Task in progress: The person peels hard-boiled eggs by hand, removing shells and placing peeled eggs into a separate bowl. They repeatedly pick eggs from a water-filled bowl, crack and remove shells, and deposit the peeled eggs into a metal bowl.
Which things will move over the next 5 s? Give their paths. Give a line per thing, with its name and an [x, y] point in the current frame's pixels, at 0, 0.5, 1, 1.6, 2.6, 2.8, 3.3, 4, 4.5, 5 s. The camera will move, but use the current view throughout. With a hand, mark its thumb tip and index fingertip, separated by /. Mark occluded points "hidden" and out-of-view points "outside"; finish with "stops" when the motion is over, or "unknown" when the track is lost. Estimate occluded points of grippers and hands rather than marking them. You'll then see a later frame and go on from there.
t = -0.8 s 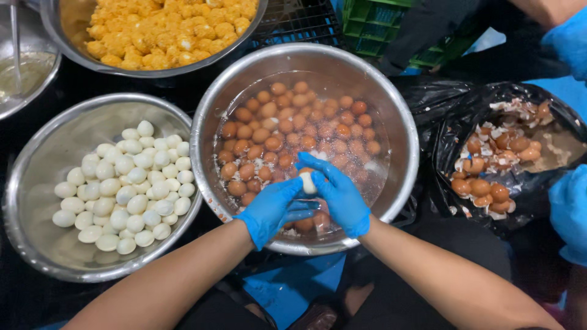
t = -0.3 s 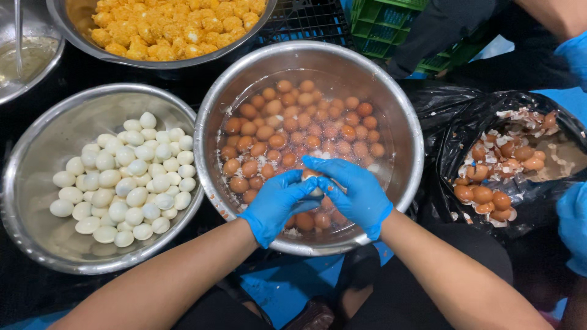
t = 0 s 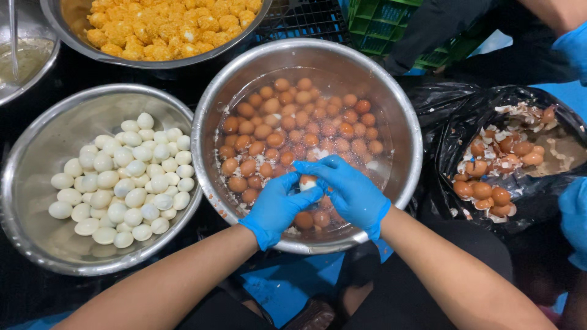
white hard-boiled egg: [308, 184] [312, 195] [292, 191] [281, 174] [330, 156] [297, 163] hidden hidden hidden hidden
broken piece of brown eggshell: [307, 178] [332, 162] [475, 149] hidden hidden hidden hidden hidden hidden hidden
left hand: [318, 190]/[319, 180] [312, 200]/[321, 173] [297, 191]/[304, 183] [276, 154]/[292, 161] [283, 188]/[285, 160] [307, 282]/[306, 270] [310, 298]/[314, 284] [270, 209]/[266, 185] [277, 220]/[275, 198] [279, 216]/[278, 195]
right hand: [328, 189]/[298, 165] [344, 153]/[329, 146] [497, 147]/[479, 130] [410, 152]/[422, 126] [336, 137]/[320, 143] [286, 168]/[284, 165] [233, 153]/[228, 146] [331, 227]/[312, 212] [333, 221]/[332, 204] [312, 209]/[302, 193]

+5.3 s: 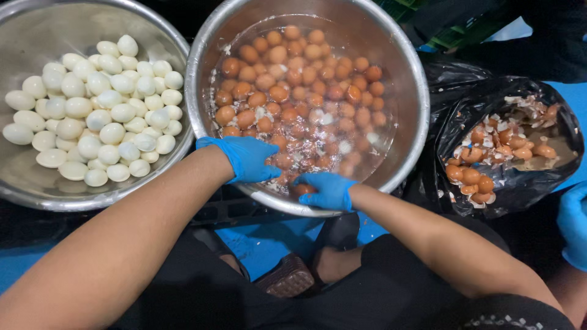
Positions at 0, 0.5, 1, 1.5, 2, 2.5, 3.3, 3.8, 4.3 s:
brown hard-boiled egg: [304, 190] [302, 167] [306, 155] [310, 141] [315, 124] [311, 126] [305, 127] [309, 124] [304, 124]
left hand: [275, 175]/[272, 156] [275, 173]/[274, 152] [276, 172]/[274, 153] [278, 165]/[274, 150] [303, 133]/[309, 118] [316, 136]/[312, 116] [312, 133]/[314, 116] [304, 129]/[308, 106] [296, 124]/[301, 109]
right hand: [300, 200]/[294, 183] [294, 172]/[296, 162] [290, 189]/[283, 180] [293, 178]/[294, 172] [324, 140]/[318, 104] [324, 138]/[318, 106] [321, 131]/[313, 109] [336, 115]/[321, 104] [319, 131]/[309, 109]

